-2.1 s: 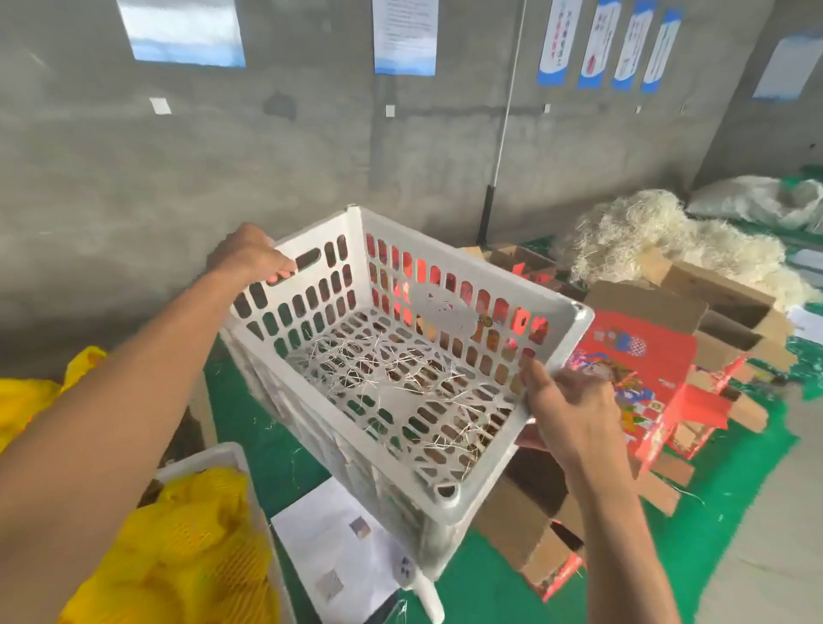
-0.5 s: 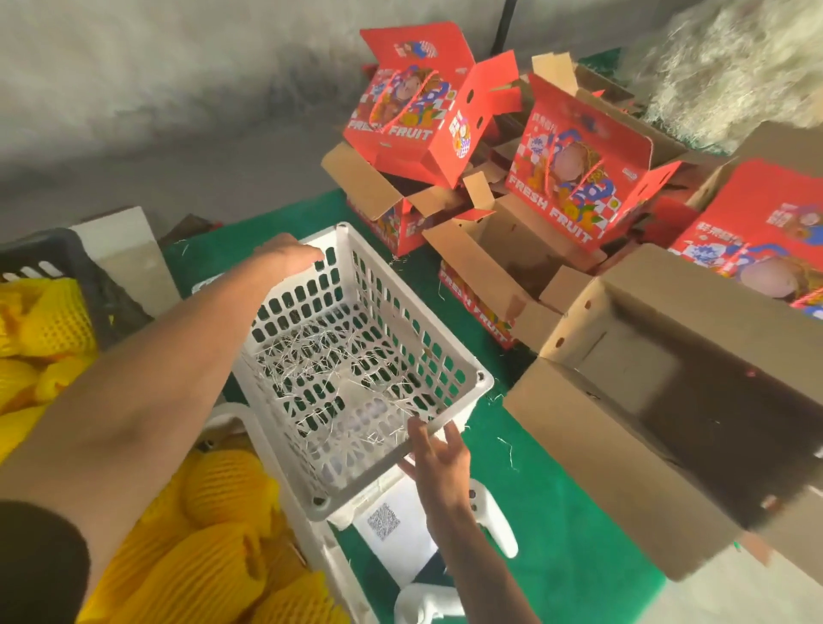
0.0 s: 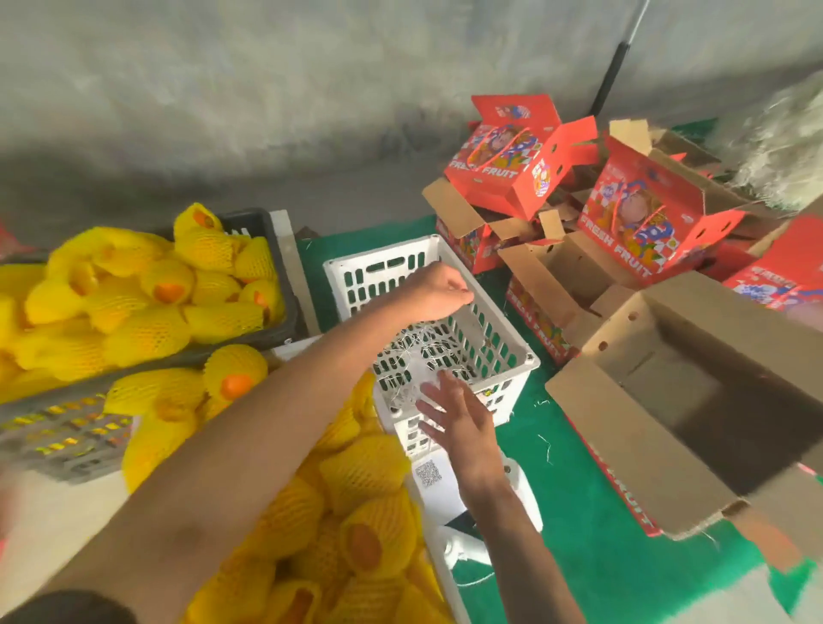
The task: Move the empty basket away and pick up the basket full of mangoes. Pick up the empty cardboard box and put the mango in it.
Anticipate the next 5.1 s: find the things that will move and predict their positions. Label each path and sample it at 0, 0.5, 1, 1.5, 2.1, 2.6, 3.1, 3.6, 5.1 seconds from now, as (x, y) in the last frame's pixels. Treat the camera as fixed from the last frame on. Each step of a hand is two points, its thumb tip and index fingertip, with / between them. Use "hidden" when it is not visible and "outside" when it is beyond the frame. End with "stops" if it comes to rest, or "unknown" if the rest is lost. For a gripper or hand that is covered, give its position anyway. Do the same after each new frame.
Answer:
empty white plastic basket: (431, 337) (431, 337) (431, 337) (431, 337) (431, 337) (431, 337) (431, 337) (422, 321) outside
white basket of mangoes: (302, 502) (302, 502) (342, 517) (263, 563) outside outside stops
mango in yellow foam net: (235, 373) (235, 373) (235, 373) (235, 373) (235, 373) (235, 373) (235, 373) hidden outside
left hand: (470, 294)/(466, 292) (281, 473)/(291, 469) (123, 589)/outside outside outside outside (300, 427)/(311, 422) (382, 378)/(374, 387) outside
right hand: (445, 376)/(432, 373) (367, 487)/(373, 479) (354, 497)/(347, 504) (278, 555)/(292, 542) outside (257, 533)/(249, 538) (420, 410)/(420, 424) (417, 384)/(413, 397) outside

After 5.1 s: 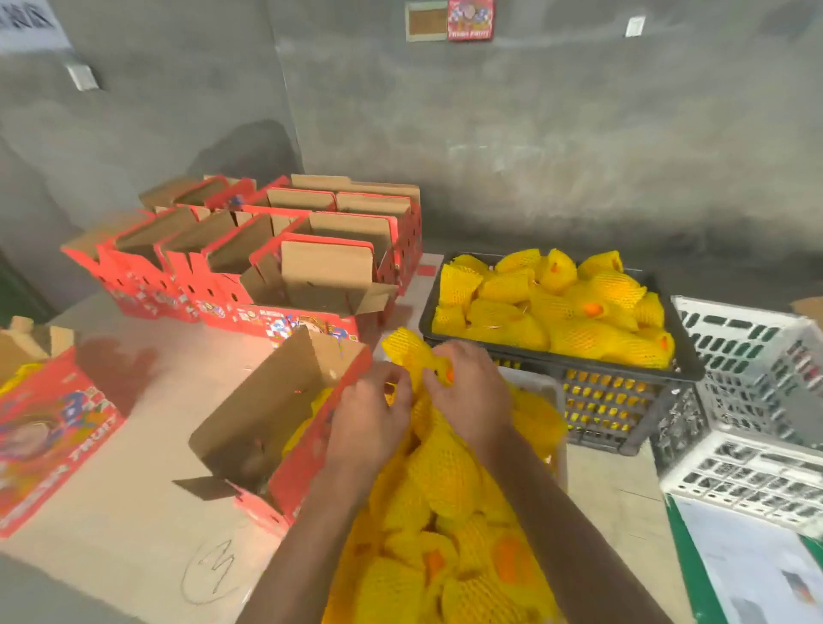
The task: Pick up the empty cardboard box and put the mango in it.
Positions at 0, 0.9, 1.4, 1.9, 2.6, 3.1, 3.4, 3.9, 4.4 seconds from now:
mango in yellow foam net: (392, 399) (311, 404) (314, 434) stops
mango in yellow foam net: (440, 369) (459, 356) (307, 393) (333, 403) stops
mango in yellow foam net: (391, 387) (391, 387) (391, 387) (385, 387) (303, 396) (314, 396) stops
mango in yellow foam net: (406, 350) (406, 350) (406, 350) (406, 350) (398, 349) (399, 333) (296, 391) (292, 396) (280, 404)
mango in yellow foam net: hidden hidden hidden hidden hidden hidden (393, 367) (415, 385) (395, 347)
left hand: (408, 381)/(412, 386) (351, 392)/(357, 416) (310, 360)/(315, 361) (317, 464)/(326, 446) (303, 368)/(314, 370) (302, 390)/(315, 389) (279, 362)/(311, 366) (288, 396)/(313, 417) (296, 396)/(328, 404)
right hand: (426, 369)/(434, 350) (432, 357)/(475, 346) (374, 348)/(390, 353) (363, 395)/(397, 364) (377, 361)/(403, 330) (374, 345)/(418, 334) (378, 340)/(377, 347) (407, 397)/(441, 370) (388, 346)/(426, 335)

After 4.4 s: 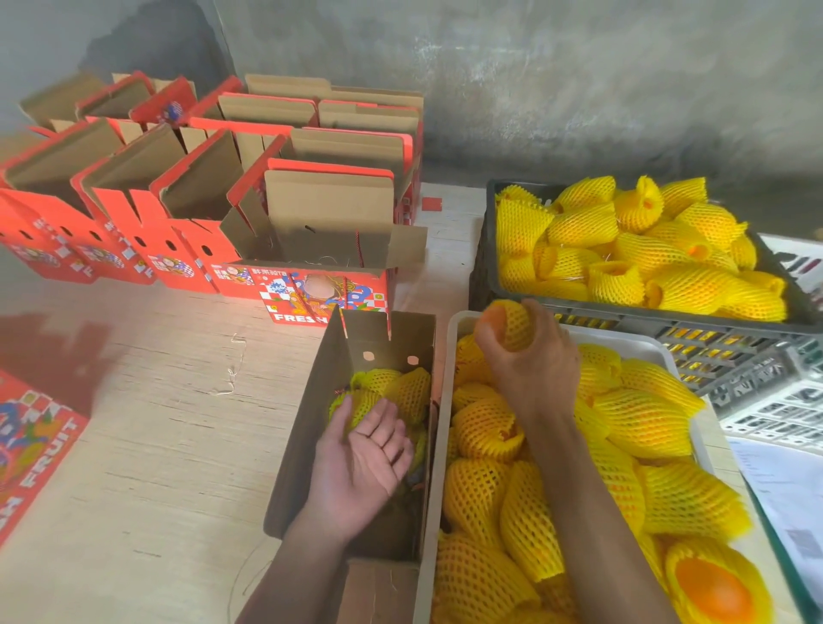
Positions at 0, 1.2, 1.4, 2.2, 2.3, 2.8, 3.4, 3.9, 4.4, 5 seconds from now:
mango in yellow foam net: (505, 324) (394, 502) (390, 524) stops
mango in yellow foam net: (487, 428) (478, 430) (473, 426) (380, 409) (386, 420) (393, 465) hidden hidden hidden hidden
mango in yellow foam net: hidden hidden hidden (476, 412) (480, 409) (487, 352) (396, 458) (389, 462) stops
mango in yellow foam net: (476, 497) (476, 497) (476, 497) (476, 497) (476, 497) (476, 497) (467, 483) (472, 456) (389, 362) (355, 406)
left hand: (360, 395)/(395, 397) (391, 488)/(416, 467) (394, 431)/(402, 430) (383, 381)/(375, 375) (412, 412)/(388, 388) (385, 372)/(398, 375) (379, 470)/(358, 435) (389, 404)/(392, 399) (361, 321)/(395, 320) (383, 387)/(397, 354)
right hand: (485, 321)/(524, 301) (444, 402)/(479, 406) (443, 445)/(475, 399) (475, 354)/(490, 339) (482, 396)/(508, 371) (456, 341)/(503, 307) (421, 496)/(453, 451) (444, 475)/(464, 424) (422, 326)/(416, 316) (459, 424)/(466, 382)

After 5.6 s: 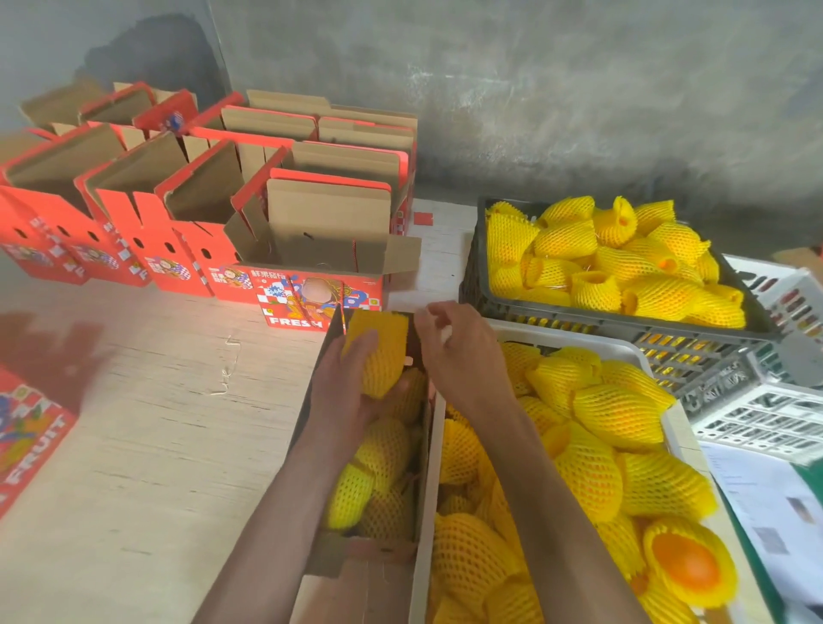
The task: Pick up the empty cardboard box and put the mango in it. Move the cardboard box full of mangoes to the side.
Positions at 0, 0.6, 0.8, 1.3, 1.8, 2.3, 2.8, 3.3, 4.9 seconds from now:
red cardboard fruit box: (366, 444) (371, 442) (367, 434) (270, 444) (92, 472) (55, 471) stops
red cardboard fruit box: (324, 257) (324, 257) (324, 257) (324, 257) (324, 257) (324, 257) (318, 252) (297, 275) (325, 416)
mango in yellow foam net: (198, 401) outside outside outside outside outside outside outside hidden
mango in yellow foam net: (378, 351) (397, 407) (397, 407) (397, 407) (397, 407) hidden hidden hidden hidden
left hand: (386, 332)/(379, 324) (347, 400)/(350, 380) (332, 415)/(312, 393) (164, 443)/(169, 415) outside outside (173, 245)/(182, 240) (228, 248)/(241, 248) (280, 356)/(297, 336)
right hand: (419, 304)/(422, 318) (420, 400)/(429, 391) (416, 416)/(426, 425) (296, 426)/(307, 448) outside outside (245, 281)/(252, 252) (292, 306)/(286, 300) (388, 422)/(401, 387)

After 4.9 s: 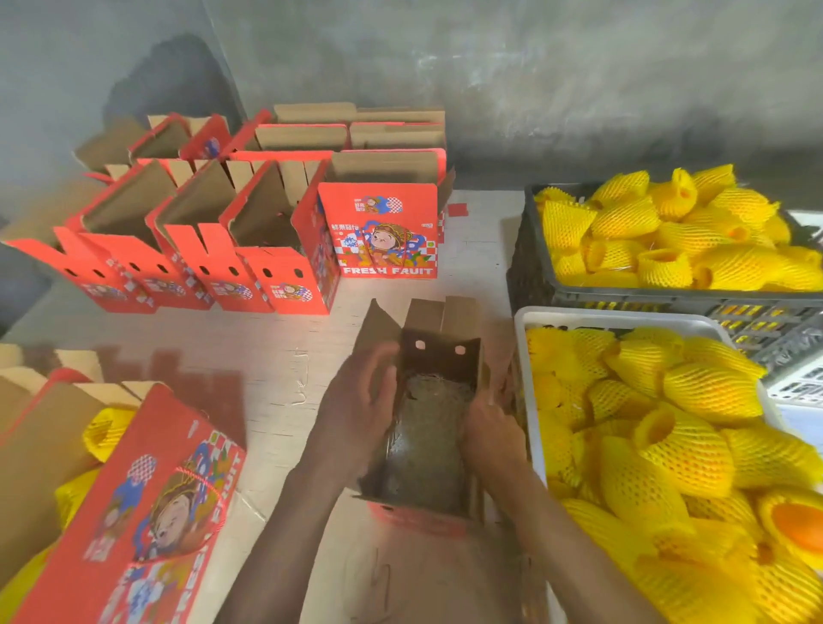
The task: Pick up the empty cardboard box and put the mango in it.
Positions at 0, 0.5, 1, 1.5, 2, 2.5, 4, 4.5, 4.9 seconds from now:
red cardboard fruit box: (422, 418) (429, 416) (421, 412) (421, 414) (440, 441) (442, 453) stops
mango in yellow foam net: hidden hidden hidden (595, 351) (631, 354) (601, 338) (468, 408) (485, 431) (485, 431)
mango in yellow foam net: hidden hidden hidden hidden (554, 443) (554, 443) (552, 442) (552, 383) (456, 404)
right hand: (479, 418)/(485, 384) (495, 427)/(501, 384) (474, 418)/(487, 377) (570, 386)/(581, 362) (616, 374)/(635, 337) (616, 312)/(585, 322) (547, 434)/(536, 412) (541, 404)/(544, 377) (584, 312)/(559, 348)

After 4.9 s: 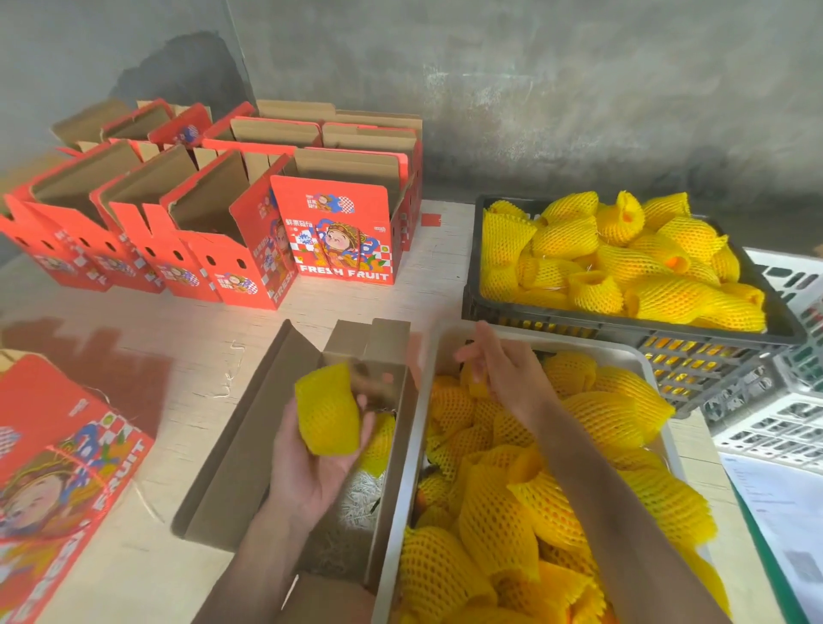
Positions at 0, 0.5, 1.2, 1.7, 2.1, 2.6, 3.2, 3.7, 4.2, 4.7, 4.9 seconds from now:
mango in yellow foam net: (328, 409) (353, 494) (359, 502) (351, 479) (346, 481) hidden hidden hidden hidden hidden hidden
mango in yellow foam net: (481, 380) (481, 380) (494, 377) (494, 359) (499, 351) (439, 386) (382, 442) (372, 494) (365, 517) (364, 515) (361, 506)
mango in yellow foam net: (496, 520) (496, 520) (496, 520) (496, 520) (496, 520) (496, 520) (496, 520) (496, 527) (497, 535) (472, 495) (460, 430)
left hand: (316, 388)/(348, 382) (346, 500)/(342, 453) (350, 524)/(351, 470) (365, 504)/(324, 471) (328, 497)/(351, 441) (446, 417)/(409, 348) (394, 451)/(357, 418) (352, 510)/(374, 468) (363, 485)/(369, 472) (366, 490)/(358, 459) (367, 496)/(325, 476)
right hand: (477, 326)/(454, 363) (470, 386)/(478, 409) (515, 386)/(530, 346) (476, 373)/(521, 343) (478, 346)/(515, 338) (447, 341)/(428, 385) (426, 395)/(440, 414) (462, 523)/(451, 480) (460, 572)/(454, 497) (424, 477)/(433, 457) (434, 381)/(439, 388)

